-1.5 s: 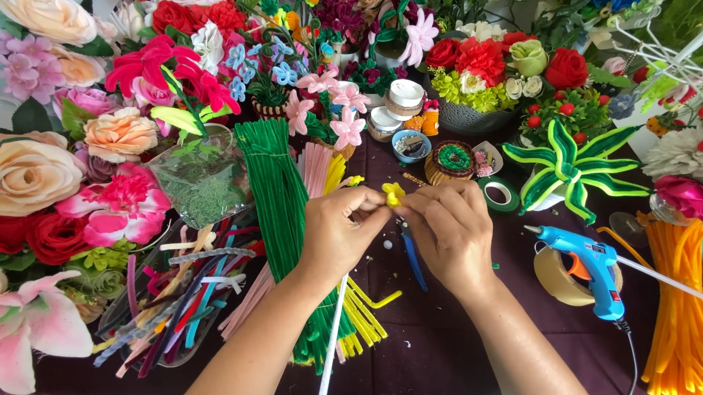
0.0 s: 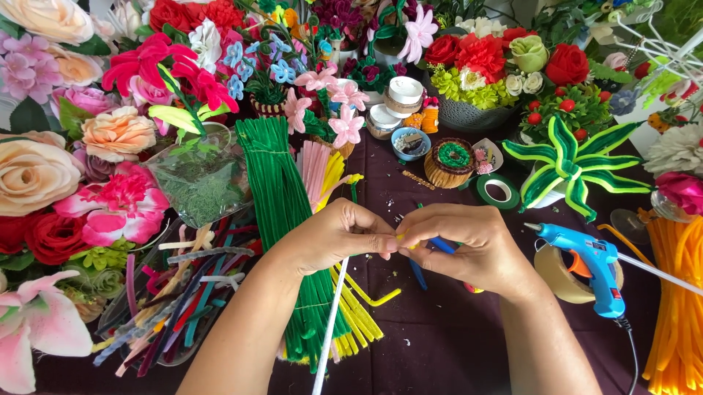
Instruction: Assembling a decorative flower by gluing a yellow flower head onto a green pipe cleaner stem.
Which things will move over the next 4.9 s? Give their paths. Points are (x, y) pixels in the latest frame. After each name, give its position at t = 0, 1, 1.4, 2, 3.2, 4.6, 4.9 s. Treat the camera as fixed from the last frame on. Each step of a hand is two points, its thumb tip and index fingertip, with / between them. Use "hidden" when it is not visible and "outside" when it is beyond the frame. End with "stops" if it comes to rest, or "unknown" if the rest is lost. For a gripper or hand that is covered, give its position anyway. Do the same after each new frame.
yellow pipe cleaner flower with green stem: (401, 238) (402, 212) (412, 226) (414, 238) (401, 210) (394, 203) (395, 207)
left hand: (403, 247)/(402, 249) (399, 214)/(403, 209) (403, 220)/(409, 222) (406, 238)/(411, 242) (391, 210)/(394, 208) (392, 207)/(393, 198) (389, 208)/(391, 210)
right hand: (404, 252)/(402, 250) (408, 210)/(408, 199) (422, 212)/(404, 206) (416, 227)/(411, 230) (396, 240)/(409, 185) (402, 218)/(405, 190) (404, 220)/(407, 182)

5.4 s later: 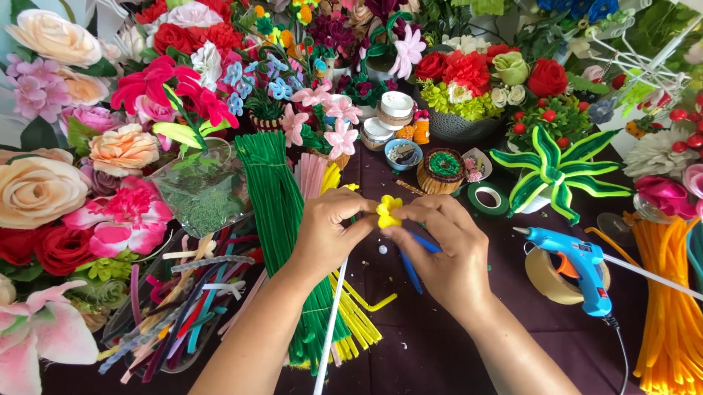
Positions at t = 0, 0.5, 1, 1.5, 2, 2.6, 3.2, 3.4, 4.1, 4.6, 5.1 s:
yellow pipe cleaner flower with green stem: (389, 212) (387, 200) (387, 200) (387, 200) (392, 214) (395, 223) (398, 232) (402, 247) (396, 229) (389, 216) (389, 208)
left hand: (385, 213)/(386, 210) (378, 209)/(378, 208) (386, 210)/(385, 201) (385, 209)/(384, 199) (386, 215)/(387, 205) (387, 218)/(391, 215) (392, 230)/(389, 230) (394, 237)/(388, 242) (387, 219)/(386, 224) (380, 219)/(378, 205) (387, 221)/(386, 199)
right hand: (385, 225)/(395, 211) (393, 208)/(394, 205) (403, 202)/(400, 202) (412, 199)/(400, 208) (388, 231)/(409, 200) (399, 208)/(393, 211) (400, 222)/(392, 213) (397, 230)/(391, 235) (414, 221)/(406, 235) (573, 264)/(579, 273) (589, 279)/(587, 305)

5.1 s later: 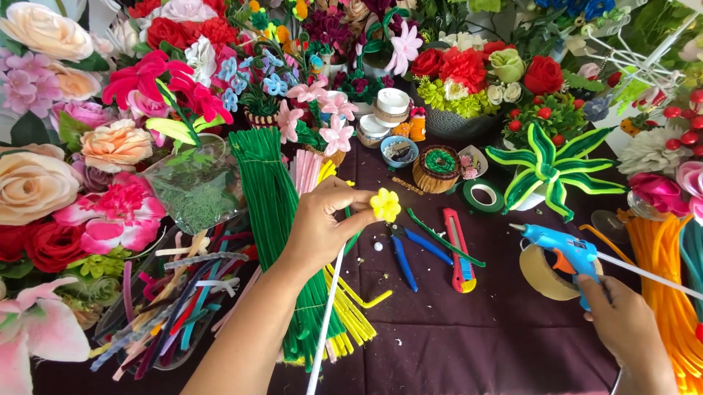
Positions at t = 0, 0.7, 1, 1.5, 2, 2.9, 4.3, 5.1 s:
yellow pipe cleaner flower with green stem: (384, 205) (376, 203) (374, 200) (374, 201) (373, 202) (374, 201) (392, 218) (391, 221)
blue hot glue gun: (571, 252) (527, 239) (445, 242) (439, 241) (438, 239) (443, 234) (514, 234) (465, 231)
left hand: (382, 217)/(381, 196) (374, 207)/(370, 198) (368, 206)/(366, 197) (368, 205)/(366, 197) (368, 205)/(366, 197) (370, 206)/(367, 197) (392, 229)/(393, 215) (393, 232)/(395, 218)
right hand: (582, 276)/(580, 301) (510, 274)/(491, 269) (443, 273)/(447, 236) (436, 271)/(445, 238) (440, 268)/(446, 232) (444, 263)/(444, 258) (540, 249)/(497, 246) (480, 253)/(464, 279)

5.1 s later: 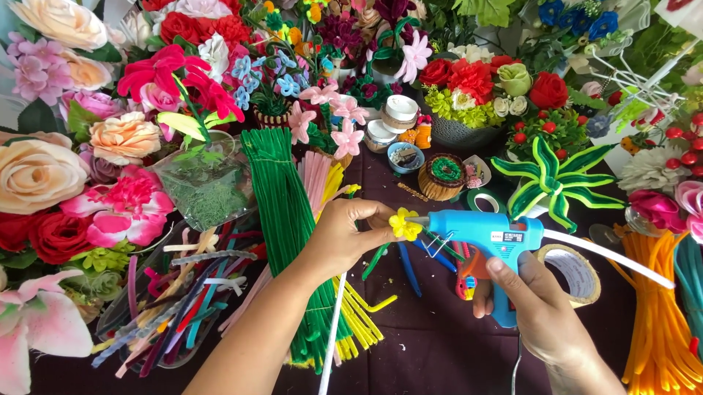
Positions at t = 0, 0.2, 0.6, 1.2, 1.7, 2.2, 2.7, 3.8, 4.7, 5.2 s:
yellow pipe cleaner flower with green stem: (404, 225) (405, 225) (402, 220) (404, 221) (405, 221) (400, 211) (390, 197) (397, 209) stops
blue hot glue gun: (492, 237) (492, 241) (534, 232) (502, 235) (528, 232) (609, 248) (577, 263) stops
small white bead: (383, 251) (383, 251) (383, 251) (383, 251) (383, 251) (383, 251) (383, 251) (428, 206) (399, 208) (397, 209)
left hand: (406, 237)/(408, 222) (407, 237)/(407, 222) (401, 229)/(399, 218) (404, 231)/(405, 216) (399, 227)/(399, 216) (396, 221)/(398, 205) (387, 209)/(386, 194) (384, 212)/(392, 205) stops
right hand: (492, 260)/(473, 285) (487, 266)/(482, 300) (520, 263)/(514, 301) (488, 264)/(491, 301) (520, 270)/(529, 236) (610, 266)/(598, 287) (573, 270)/(593, 291) (435, 211)/(433, 208) (431, 210)/(408, 210) (445, 211)/(412, 206)

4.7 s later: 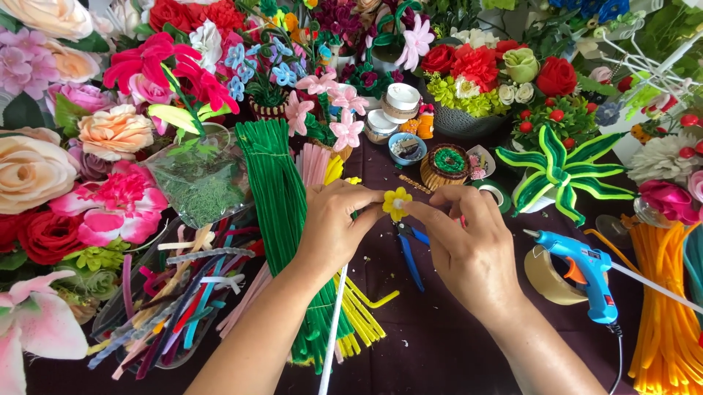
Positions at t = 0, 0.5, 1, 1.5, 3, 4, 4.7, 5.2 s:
small white bead: (399, 204) (397, 204) (395, 203) (396, 206) (389, 209) (391, 202) (391, 208) (388, 215)
left hand: (387, 207)/(394, 200) (389, 207)/(392, 201) (388, 205)/(391, 201) (389, 211)/(392, 205) (389, 212)/(393, 193) (394, 200)/(396, 185) (392, 204)/(394, 191) (389, 217)/(392, 197)
right hand: (433, 204)/(408, 205) (447, 205)/(413, 200) (438, 207)/(408, 204) (454, 161)/(441, 170) (406, 204)/(405, 192) (401, 202)/(398, 204) (406, 206)/(403, 210) (400, 206)/(394, 215)

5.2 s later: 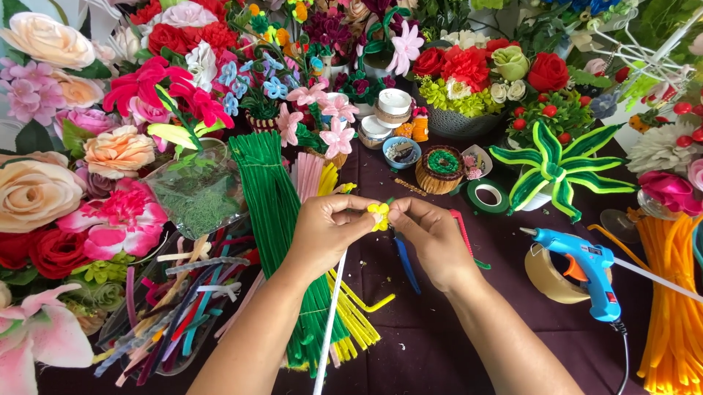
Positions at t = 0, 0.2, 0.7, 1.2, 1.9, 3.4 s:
yellow pipe cleaner flower with green stem: (378, 216) (378, 215) (386, 202) (360, 198) (353, 180) (280, 151)
small white bead: (377, 218) (376, 217) (387, 202) (359, 197) (352, 176) hidden
left hand: (377, 221)/(380, 201) (375, 219)/(379, 200) (367, 206)/(375, 180) (375, 211)/(382, 208) (368, 195)/(369, 196) (301, 162)/(298, 160)
right hand: (386, 210)/(380, 218) (390, 211)/(385, 216) (388, 214)/(379, 211) (385, 210)/(367, 222) (375, 224)/(364, 222) (359, 233)/(358, 236)

